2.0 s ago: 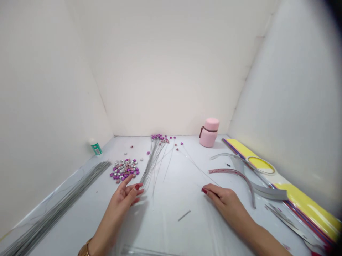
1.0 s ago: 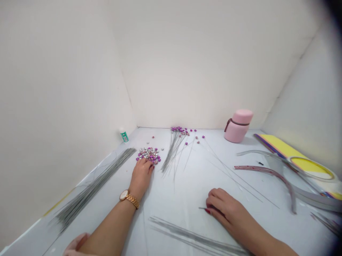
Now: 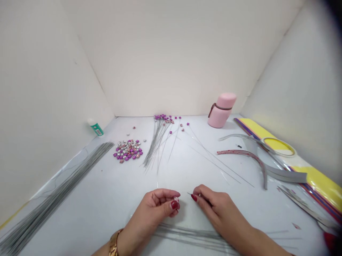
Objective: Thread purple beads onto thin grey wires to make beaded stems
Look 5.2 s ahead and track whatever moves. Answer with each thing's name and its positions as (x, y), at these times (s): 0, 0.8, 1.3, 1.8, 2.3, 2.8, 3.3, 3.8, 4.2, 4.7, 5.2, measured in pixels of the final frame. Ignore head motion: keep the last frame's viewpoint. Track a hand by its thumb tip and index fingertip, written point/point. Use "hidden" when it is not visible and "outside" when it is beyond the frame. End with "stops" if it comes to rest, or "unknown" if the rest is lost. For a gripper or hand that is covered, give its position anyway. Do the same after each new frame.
short metal pin: (194, 196) (191, 207) (189, 208) (188, 211) (187, 211) (187, 212) (184, 210) (187, 210) (186, 210) (186, 212) (185, 215)
pale pink star bead: (176, 200) (177, 207) (178, 209) (179, 211) (179, 210) (178, 210) (175, 208) (178, 207) (181, 209) (181, 211) (180, 214)
left hand: (178, 201)/(180, 196) (182, 207)/(179, 204) (184, 214)/(181, 207) (184, 216)/(185, 210) (182, 215)/(186, 207) (182, 213)/(184, 201) (178, 212)/(180, 208) (178, 202)/(180, 203) (180, 206)/(185, 205) (181, 208)/(183, 209) (184, 215)/(184, 216)
right hand: (197, 197)/(196, 205) (193, 206)/(192, 216) (192, 209)/(191, 217) (192, 212)/(189, 219) (191, 213)/(186, 221) (191, 213)/(185, 222) (190, 212)/(184, 219) (191, 212)/(186, 222) (191, 211)/(183, 219) (193, 214)/(186, 227) (197, 220)/(191, 229)

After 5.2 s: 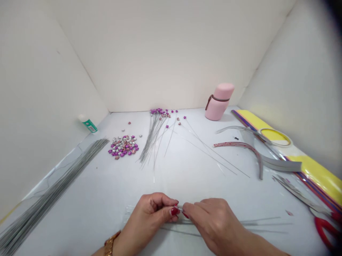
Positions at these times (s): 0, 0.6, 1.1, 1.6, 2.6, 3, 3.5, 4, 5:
short metal pin: (181, 208) (179, 210) (179, 214) (179, 211) (186, 190) stops
pale pink star bead: (176, 208) (176, 210) (177, 215) (177, 209) (165, 186) (152, 172) (170, 191) (163, 183) (171, 197)
thin grey wire: hidden hidden hidden hidden (207, 223) (202, 211) (200, 214) (198, 200) (204, 209)
left hand: (180, 208)/(180, 210) (178, 209)/(181, 215) (176, 214)/(180, 223) (178, 211)/(181, 215) (163, 186)/(166, 184) (149, 174)/(151, 169) (166, 191)/(171, 188) (158, 184)/(163, 180) (170, 196)/(172, 194)
right hand: (193, 213)/(187, 221) (190, 216)/(182, 220) (188, 221)/(182, 225) (186, 213)/(181, 225) (184, 213)/(185, 220) (193, 203)/(194, 211) (190, 208)/(183, 212) (204, 202)/(184, 193) (194, 204)/(184, 200)

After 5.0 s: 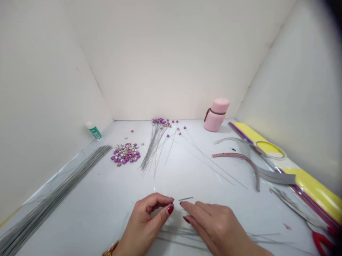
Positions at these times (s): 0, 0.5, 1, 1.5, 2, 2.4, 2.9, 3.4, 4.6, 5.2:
short metal pin: (185, 198) (185, 198) (185, 198) (184, 195) (186, 208) (184, 211) (182, 211) (182, 213) (181, 221) (181, 212)
pale pink star bead: (172, 205) (164, 143) (163, 151) stops
thin grey wire: (203, 217) (206, 165) (203, 164) stops
purple star bead: hidden hidden hidden (163, 194) (171, 202) (177, 207) (177, 208) (177, 211) (178, 218) (178, 211)
left hand: (171, 203)/(173, 202) (130, 166)/(129, 156) (133, 165)/(136, 162) (163, 192)/(167, 190) (172, 198)/(176, 202) (177, 203)/(181, 208) (178, 204)/(182, 209) (180, 209)/(181, 216) (179, 218)/(183, 229) (178, 207)/(181, 215)
right hand: (193, 211)/(184, 208) (215, 172)/(209, 169) (204, 180)/(198, 174) (188, 195)/(190, 201) (192, 207)/(190, 215) (191, 215)/(183, 221) (191, 216)/(187, 228) (195, 219)/(188, 224) (189, 227)/(185, 239) (192, 218)/(186, 225)

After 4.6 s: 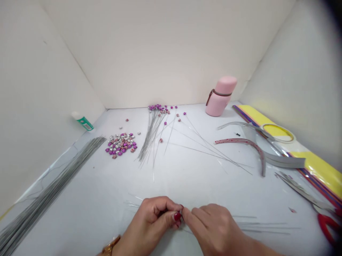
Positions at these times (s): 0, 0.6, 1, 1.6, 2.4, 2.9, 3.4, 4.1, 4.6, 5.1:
short metal pin: (182, 215) (182, 205) (181, 205) (187, 182) stops
purple star bead: (178, 213) (178, 206) (175, 206) (162, 185) (159, 185) (154, 180) (155, 180) (155, 180) (174, 203) (178, 208)
thin grey wire: hidden hidden hidden outside (201, 205) (200, 190) (200, 193) (200, 197) (210, 212) (213, 214)
left hand: (180, 213)/(184, 223) (179, 201)/(182, 209) (173, 201)/(177, 205) (161, 184)/(165, 184) (157, 184)/(162, 180) (153, 180)/(158, 175) (153, 179)/(159, 176) (155, 178)/(160, 177) (177, 202)/(179, 203) (181, 208)/(183, 207)
right hand: (191, 221)/(187, 231) (195, 211)/(187, 217) (194, 206)/(185, 210) outside (204, 205)/(187, 203) (211, 197)/(189, 184) unknown

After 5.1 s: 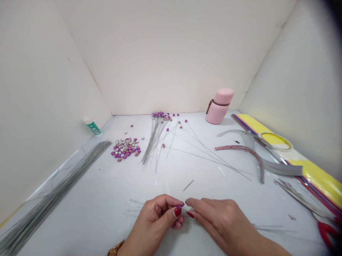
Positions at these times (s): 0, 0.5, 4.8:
left hand: (182, 207)/(184, 207) (182, 207)/(184, 209) (171, 198)/(171, 204)
right hand: (197, 211)/(192, 216) (196, 214)/(189, 234) (197, 207)/(199, 220)

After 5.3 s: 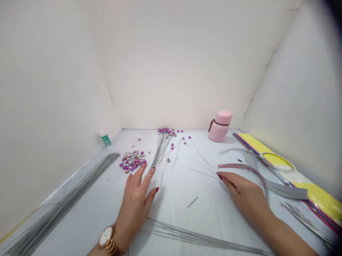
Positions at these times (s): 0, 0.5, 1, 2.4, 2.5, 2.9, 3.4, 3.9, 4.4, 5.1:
short metal pin: (193, 202) (193, 202) (193, 205) (192, 221) (191, 222) (189, 217) (188, 220) (189, 224) (189, 226) (188, 221)
pale pink star bead: hidden hidden (149, 173) (177, 210) (179, 213) (183, 216) (184, 217) (186, 223) (187, 226) (186, 221)
left hand: (153, 186)/(154, 169) (134, 171)/(138, 163) (146, 173)/(151, 169) (176, 201)/(183, 212) (179, 205)/(184, 214) (182, 207)/(189, 213) (185, 211)/(187, 217) (186, 220)/(188, 223) (188, 222)/(191, 233) (187, 217)/(190, 221)
right hand: (225, 179)/(218, 176) (207, 199)/(198, 195) (200, 203)/(199, 211) (196, 224)/(194, 234) (196, 227)/(189, 233) (196, 224)/(182, 221) (198, 228)/(191, 235) (193, 224)/(188, 237) (190, 223)/(188, 240) (191, 223)/(191, 238)

